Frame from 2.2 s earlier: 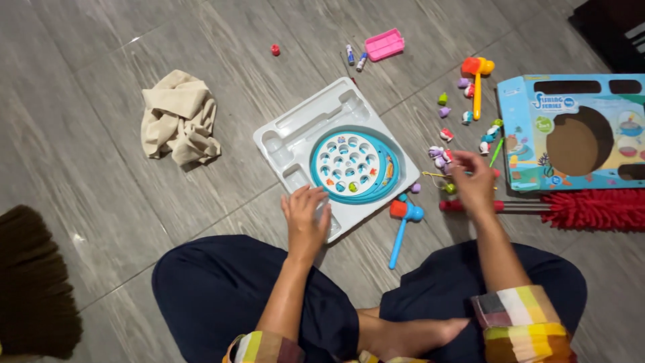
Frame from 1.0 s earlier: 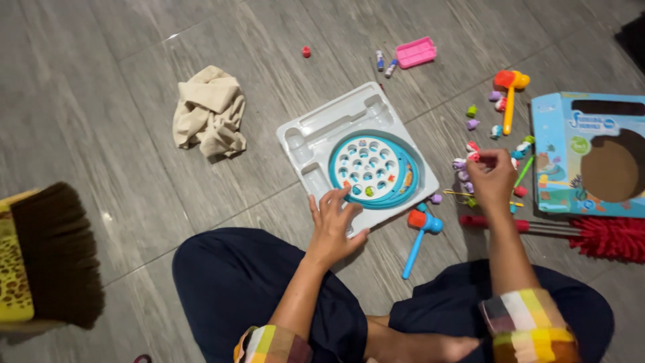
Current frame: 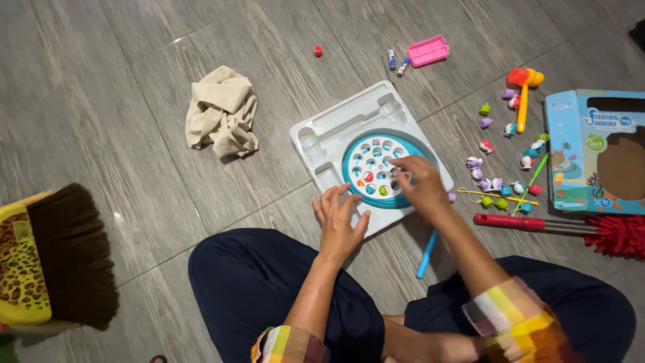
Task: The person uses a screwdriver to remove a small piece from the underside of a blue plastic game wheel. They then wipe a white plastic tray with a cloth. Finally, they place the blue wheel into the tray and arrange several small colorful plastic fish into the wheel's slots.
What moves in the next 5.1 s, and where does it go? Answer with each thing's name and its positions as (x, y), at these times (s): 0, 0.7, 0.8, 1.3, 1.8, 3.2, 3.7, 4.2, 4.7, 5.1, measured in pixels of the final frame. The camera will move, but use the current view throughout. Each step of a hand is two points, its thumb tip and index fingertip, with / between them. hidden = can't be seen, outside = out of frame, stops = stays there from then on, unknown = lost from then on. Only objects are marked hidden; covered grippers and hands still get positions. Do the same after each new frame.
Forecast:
purple and white toy fish: (497, 185) (497, 185) (497, 185) (494, 171) (396, 184) (394, 185) (394, 186) (387, 176) (380, 175) (379, 174)
left hand: (368, 214)/(361, 202) (365, 213)/(364, 208) (368, 213)/(365, 210) (366, 211)/(365, 205) (377, 225)/(369, 199) (378, 221)/(370, 207) stops
right hand: (396, 173)/(391, 162) (507, 177)/(509, 175) (498, 180)/(501, 172) (489, 178)/(492, 164) (398, 192)/(394, 177) (395, 190)/(394, 182) (393, 191)/(393, 180) (386, 180)/(385, 172) (385, 182)/(381, 169) (382, 180)/(378, 174)

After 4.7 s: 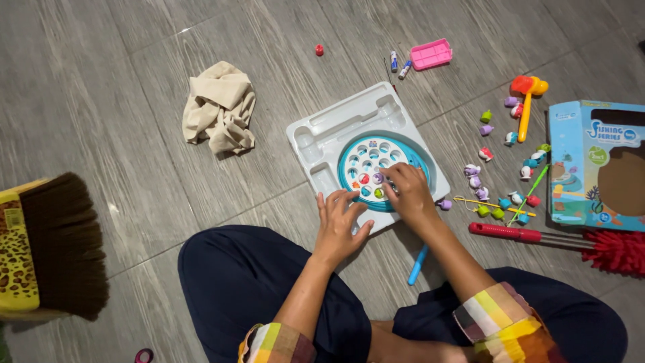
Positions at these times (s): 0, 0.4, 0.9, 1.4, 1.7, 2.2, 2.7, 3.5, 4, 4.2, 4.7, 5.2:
purple and white toy fish: (378, 178) (377, 177) (380, 178) (380, 178) (380, 178) (379, 178) (394, 183) hidden hidden hidden (393, 186) (393, 188)
left hand: (372, 223)/(365, 211) (372, 223)/(366, 211) (373, 223)/(367, 211) (372, 226)/(367, 212) (374, 226)/(370, 206) (372, 225)/(368, 206) (366, 216)/(362, 201) (360, 217)/(356, 198) (360, 217)/(355, 197) (360, 216)/(355, 198) (361, 219)/(357, 196) (365, 222)/(356, 195)
right hand: (383, 186)/(379, 172) (380, 184)/(376, 178) (432, 189)/(425, 171) (485, 196)/(488, 197) (464, 195)/(465, 192) (376, 187)/(376, 176) (393, 184)/(394, 178) (365, 181)/(370, 179) (358, 174)/(361, 169) (359, 173)/(363, 165) (394, 196)/(390, 184) (395, 191)/(391, 182)

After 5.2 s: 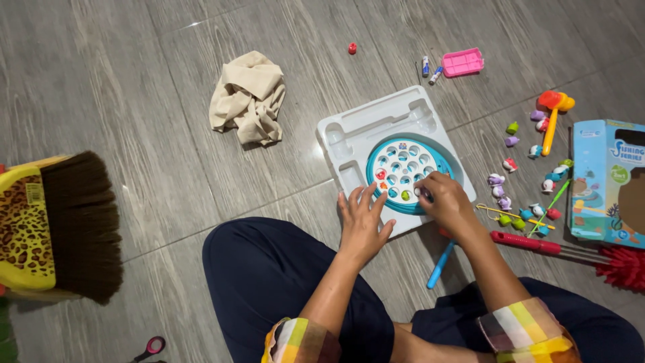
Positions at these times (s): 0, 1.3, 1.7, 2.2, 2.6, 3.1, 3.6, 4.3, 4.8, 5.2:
red and white toy fish: (510, 164) (510, 164) (510, 164) (510, 164) (510, 164) (510, 164) (510, 164) (517, 172) (452, 177) (423, 179)
left hand: (392, 223)/(385, 196) (398, 228)/(390, 201) (393, 243)/(399, 213) (385, 238)/(395, 213) (382, 238)/(392, 212) (383, 238)/(393, 211) (395, 233)/(398, 213) (395, 224)/(397, 219) (400, 224)/(400, 217) (401, 221)/(400, 215)
right hand: (419, 195)/(417, 185) (430, 189)/(426, 176) (421, 196)/(420, 187) (416, 200)/(416, 187) (411, 198)/(418, 192) (500, 198)/(497, 186) (522, 200)/(531, 181) (511, 174)/(515, 164) (440, 184)/(444, 169) (416, 182)/(418, 174)

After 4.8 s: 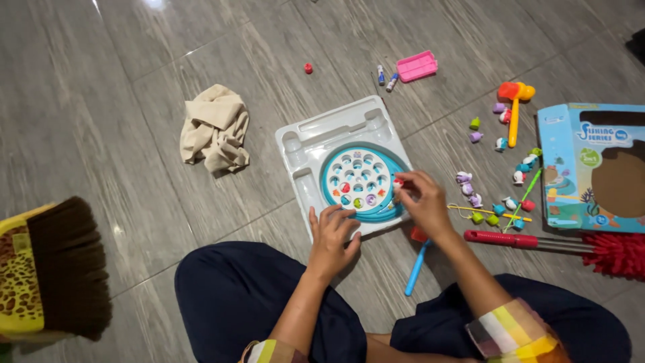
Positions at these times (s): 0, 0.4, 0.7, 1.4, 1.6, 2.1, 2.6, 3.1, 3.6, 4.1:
red and white toy fish: (399, 183) (371, 187) (365, 189) (369, 192) stops
teal and white toy fish: (510, 203) (510, 203) (510, 203) (510, 203) (510, 203) (507, 200) (443, 186) (380, 176) (375, 191) (375, 191)
white plastic tray: (349, 173) (347, 172) (347, 172) (347, 172) (347, 172) (347, 172) (347, 172) (347, 170) (347, 174) (337, 181)
blue game wheel: (364, 183) (362, 182) (363, 183) (363, 183) (363, 183) (363, 183) (363, 183) (364, 181) (362, 183) (351, 192)
left hand: (359, 234)/(358, 227) (359, 231)/(358, 224) (358, 231)/(356, 224) (362, 243)/(358, 224) (365, 227)/(354, 201) (379, 217)/(365, 191) (352, 226)/(341, 193) (371, 239)/(375, 224) (367, 236)/(373, 228) (355, 240)/(361, 232)
right hand: (395, 189)/(396, 174) (374, 190)/(373, 181) (372, 192)/(370, 183) (520, 202)/(519, 191) (524, 217)/(525, 210) (505, 206)/(510, 196) (440, 194)/(439, 178) (385, 186)/(378, 173) (463, 193)/(459, 175) (536, 161)/(541, 145)

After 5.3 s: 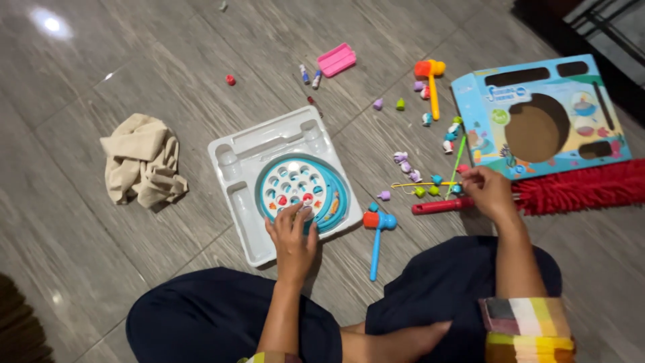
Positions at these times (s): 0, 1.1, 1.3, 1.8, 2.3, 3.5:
blue cardboard toy box: (539, 119) (549, 119) (558, 121) (575, 119) (553, 120) (544, 123)
left hand: (313, 224)/(309, 211) (293, 228)/(296, 220) (293, 228)/(297, 220) (294, 228)/(300, 219) stops
right hand: (465, 183)/(462, 173) (482, 170)/(506, 139) (530, 163)/(536, 144) (560, 177)/(572, 147) (510, 165)/(512, 149) (459, 168)/(462, 151)

